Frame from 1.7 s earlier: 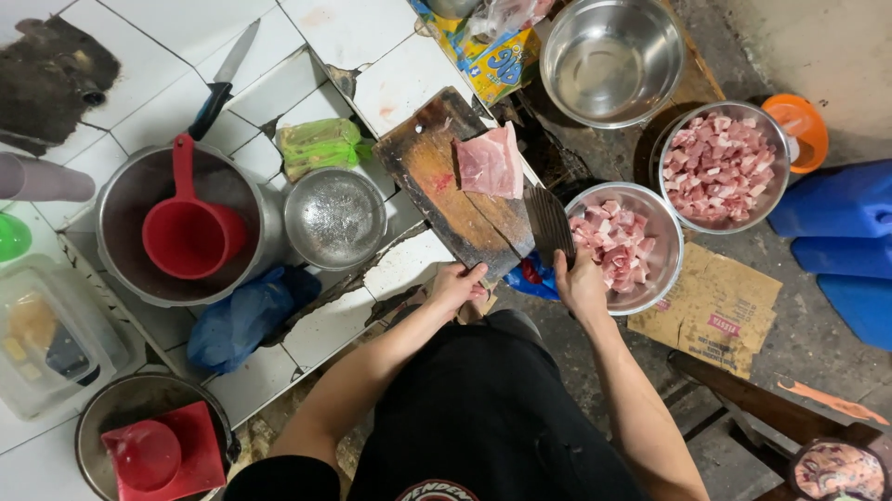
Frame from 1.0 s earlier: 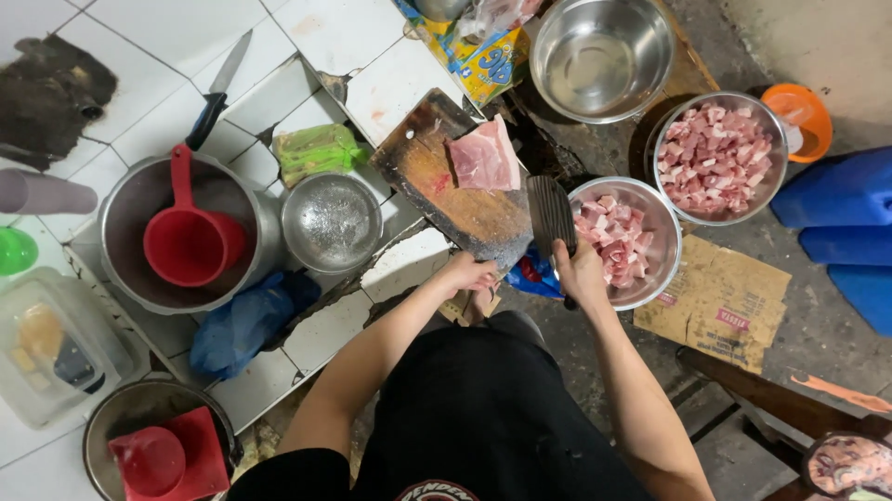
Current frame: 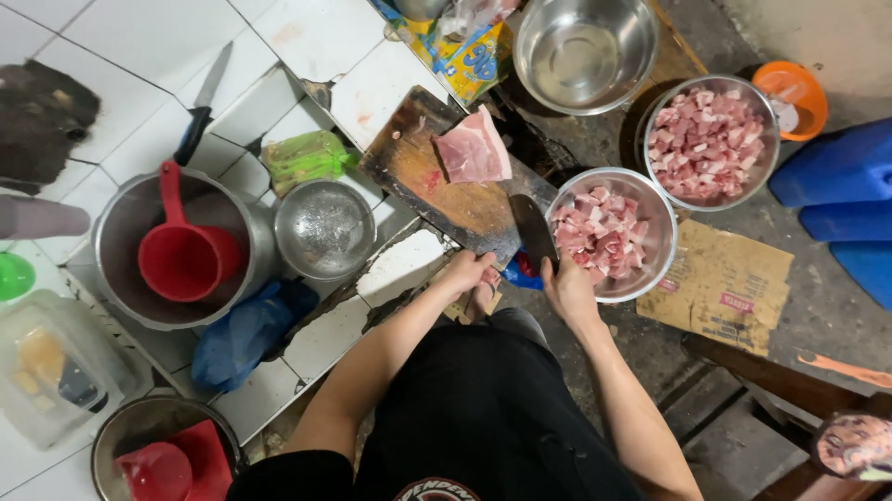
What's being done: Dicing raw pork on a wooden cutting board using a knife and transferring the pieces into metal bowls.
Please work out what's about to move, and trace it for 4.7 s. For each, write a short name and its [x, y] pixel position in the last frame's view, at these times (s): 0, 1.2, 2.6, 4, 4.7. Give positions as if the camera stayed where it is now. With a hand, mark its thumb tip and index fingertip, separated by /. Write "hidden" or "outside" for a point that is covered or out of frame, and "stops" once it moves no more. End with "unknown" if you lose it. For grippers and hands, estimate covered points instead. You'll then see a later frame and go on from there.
dark cleaver: [534, 234] [513, 236] [518, 238] [459, 173] [460, 183]
raw pork slab: [472, 149] [476, 151] [454, 182] [438, 183] [440, 181]
left hand: [493, 254]/[488, 267] [480, 174]/[451, 129] [453, 202]/[446, 193] [454, 209]/[436, 161] [452, 210]/[431, 171]
right hand: [543, 261]/[553, 257] [528, 268]/[535, 267] [528, 267]/[537, 266] [475, 201]/[485, 200] [475, 211]/[484, 207]

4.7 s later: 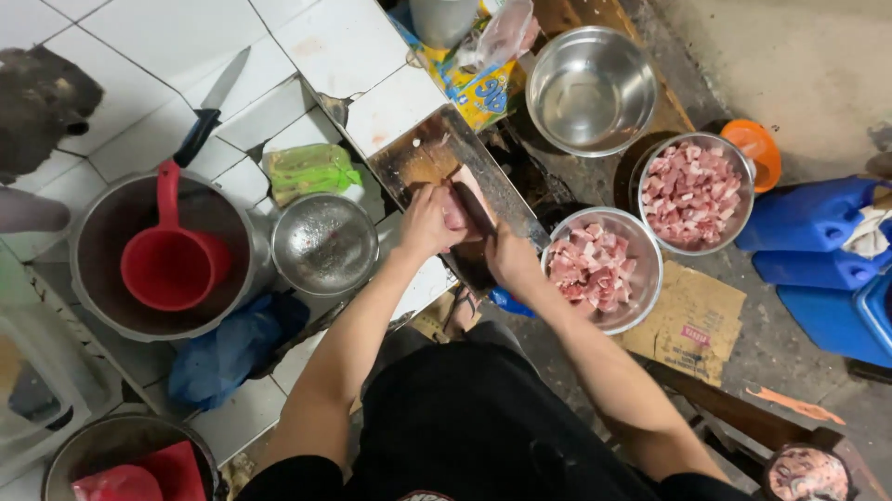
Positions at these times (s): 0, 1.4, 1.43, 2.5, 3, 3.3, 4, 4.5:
dark cleaver: [474, 210] [481, 232] [479, 222] [533, 272] [549, 264] [537, 256] [490, 221] [475, 195]
raw pork slab: [454, 206] [439, 203] [440, 200] [413, 164] stops
fatty pork strip: hidden [465, 171] [465, 171] [478, 198] [495, 209] [483, 227] [473, 231] [467, 225]
left hand: [465, 236]/[446, 195] [426, 220]/[429, 201] [426, 220]/[429, 201] [478, 198]/[489, 177] [480, 223]/[491, 195] [469, 244]/[466, 232] [477, 240]/[474, 225] [470, 235]/[473, 219]
right hand: [487, 239]/[494, 235] [490, 260]/[499, 254] [488, 251]/[496, 246] [544, 304]/[550, 303] [551, 293]/[559, 298] [538, 286]/[547, 292] [498, 255]/[505, 248] [486, 228]/[493, 226]

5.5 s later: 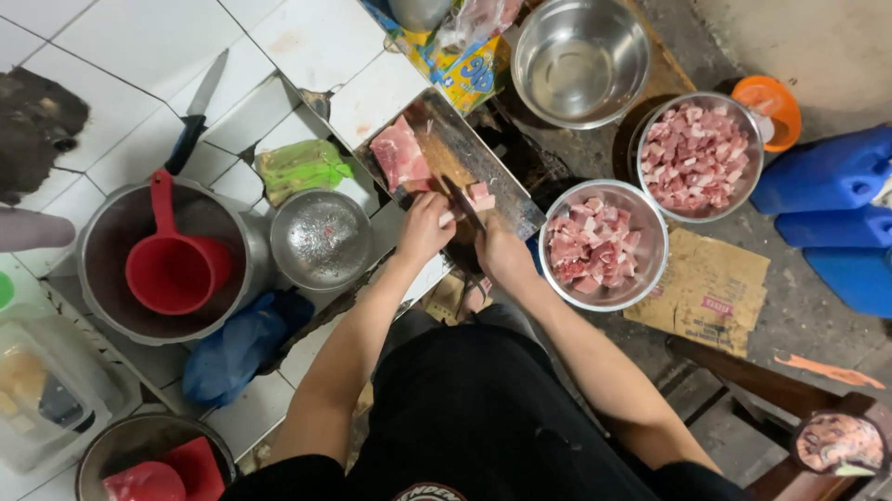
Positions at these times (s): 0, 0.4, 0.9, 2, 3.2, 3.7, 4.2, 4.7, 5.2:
dark cleaver: [463, 203] [466, 200] [484, 215] [445, 192] hidden hidden [512, 220] [520, 197] [508, 225]
fatty pork strip: [460, 209] [462, 207] [461, 211] [472, 205] [479, 198] [501, 191] [466, 205] [486, 193] [507, 196]
right hand: [475, 233]/[484, 232] [470, 229]/[478, 224] [496, 242]/[504, 236] [463, 223]/[473, 224] [438, 259]/[451, 260] [481, 235]/[476, 225] [521, 243]/[521, 234] [529, 221]/[529, 227] [514, 235]/[512, 237]

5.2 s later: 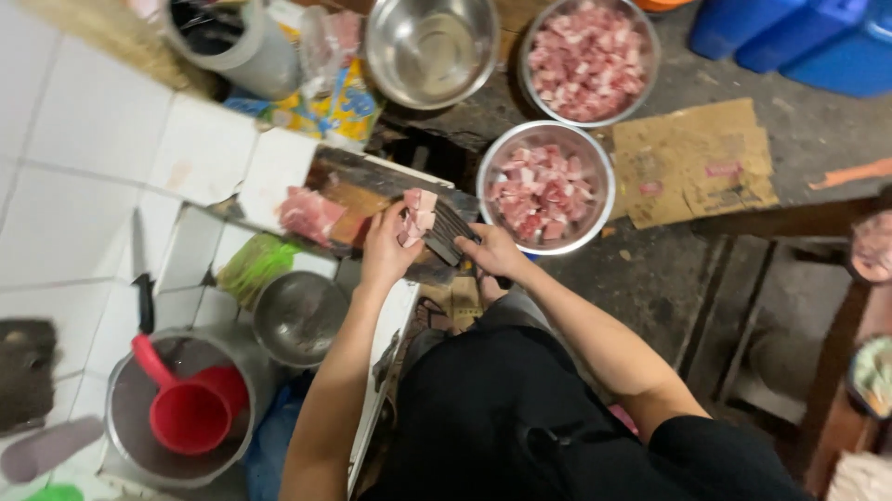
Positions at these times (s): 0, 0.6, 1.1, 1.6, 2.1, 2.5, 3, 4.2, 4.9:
dark cleaver: [449, 231] [592, 193] [490, 212] [440, 221] [373, 225] [336, 212] [359, 224] [441, 222] [408, 219]
raw pork slab: [309, 216] [309, 216] [315, 209] [370, 217] [362, 234] [363, 238] [363, 236] [316, 225] [316, 225]
left hand: [422, 241]/[408, 201] [497, 209]/[487, 183] [333, 217]/[287, 210] [381, 222]/[353, 216] [380, 248]/[351, 226] [366, 253]/[349, 226] [376, 249]/[354, 231] [402, 227]/[385, 216] [401, 237]/[395, 227]
right hand: [457, 238]/[459, 239] [602, 219]/[612, 220] [514, 239]/[522, 234] [464, 240]/[472, 234] [401, 248]/[410, 248] [366, 232]/[362, 213] [379, 243]/[368, 218] [470, 248]/[478, 243] [437, 238]/[445, 229]

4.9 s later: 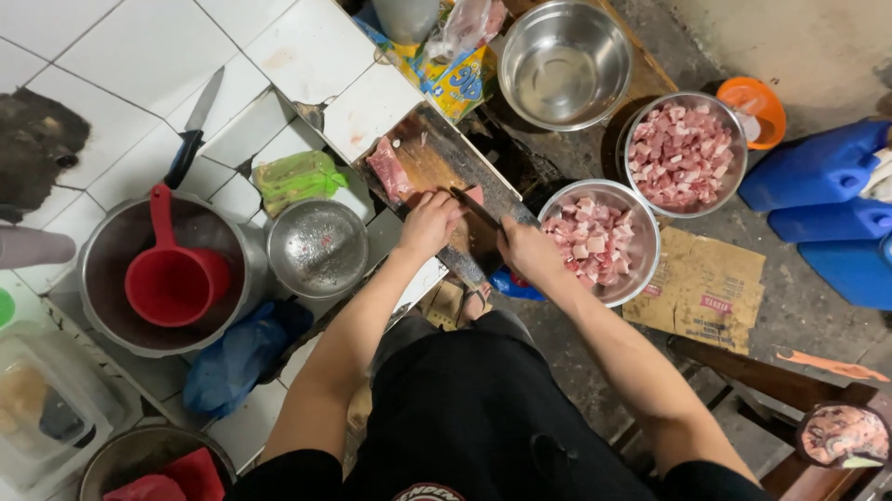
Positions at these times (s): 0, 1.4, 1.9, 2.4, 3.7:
dark cleaver: [475, 209] [448, 210] [464, 211] [435, 224] [488, 233]
lean pork strip: [463, 200] [441, 221] [433, 226] [431, 239] [459, 219]
left hand: [455, 221]/[455, 209] [446, 227]/[441, 216] [446, 237]/[436, 216] [434, 238]/[430, 235] [469, 231]/[470, 196]
right hand: [493, 238]/[503, 234] [467, 238]/[474, 230] [483, 241]/[489, 236] [448, 249]/[452, 219] [497, 255]/[500, 257]

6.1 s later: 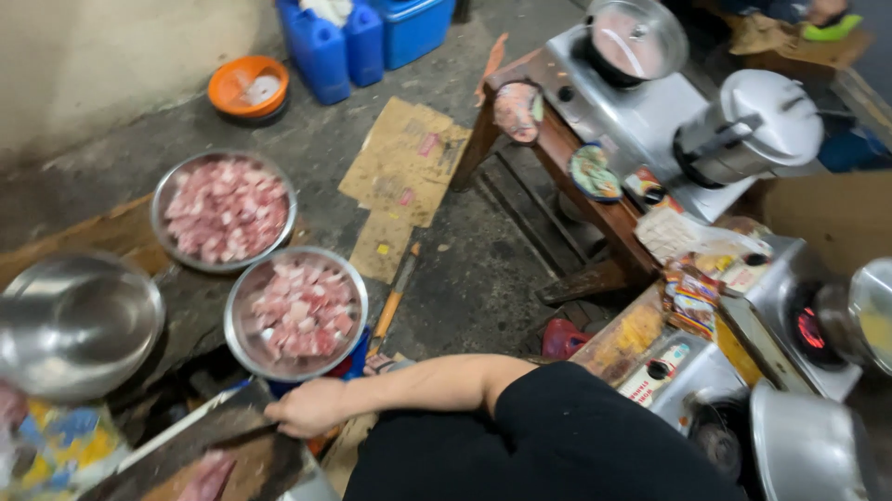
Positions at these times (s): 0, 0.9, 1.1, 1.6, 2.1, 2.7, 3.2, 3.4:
dark cleaver: [240, 426] [223, 432] [222, 429] [184, 471] [152, 493] [192, 487] outside [208, 480]
raw pork slab: [208, 477] outside outside outside outside outside outside outside
left hand: outside/[211, 476] outside outside [209, 475]/[177, 496] [209, 490]/[177, 500] [219, 495]/outside [212, 499]/outside outside
right hand: [281, 433]/[280, 421] [261, 420]/[271, 409] [259, 418]/[271, 407] [225, 456]/[231, 443] [200, 472]/[196, 460] [235, 474]/[240, 457] outside/[199, 486] [244, 470]/[246, 452]

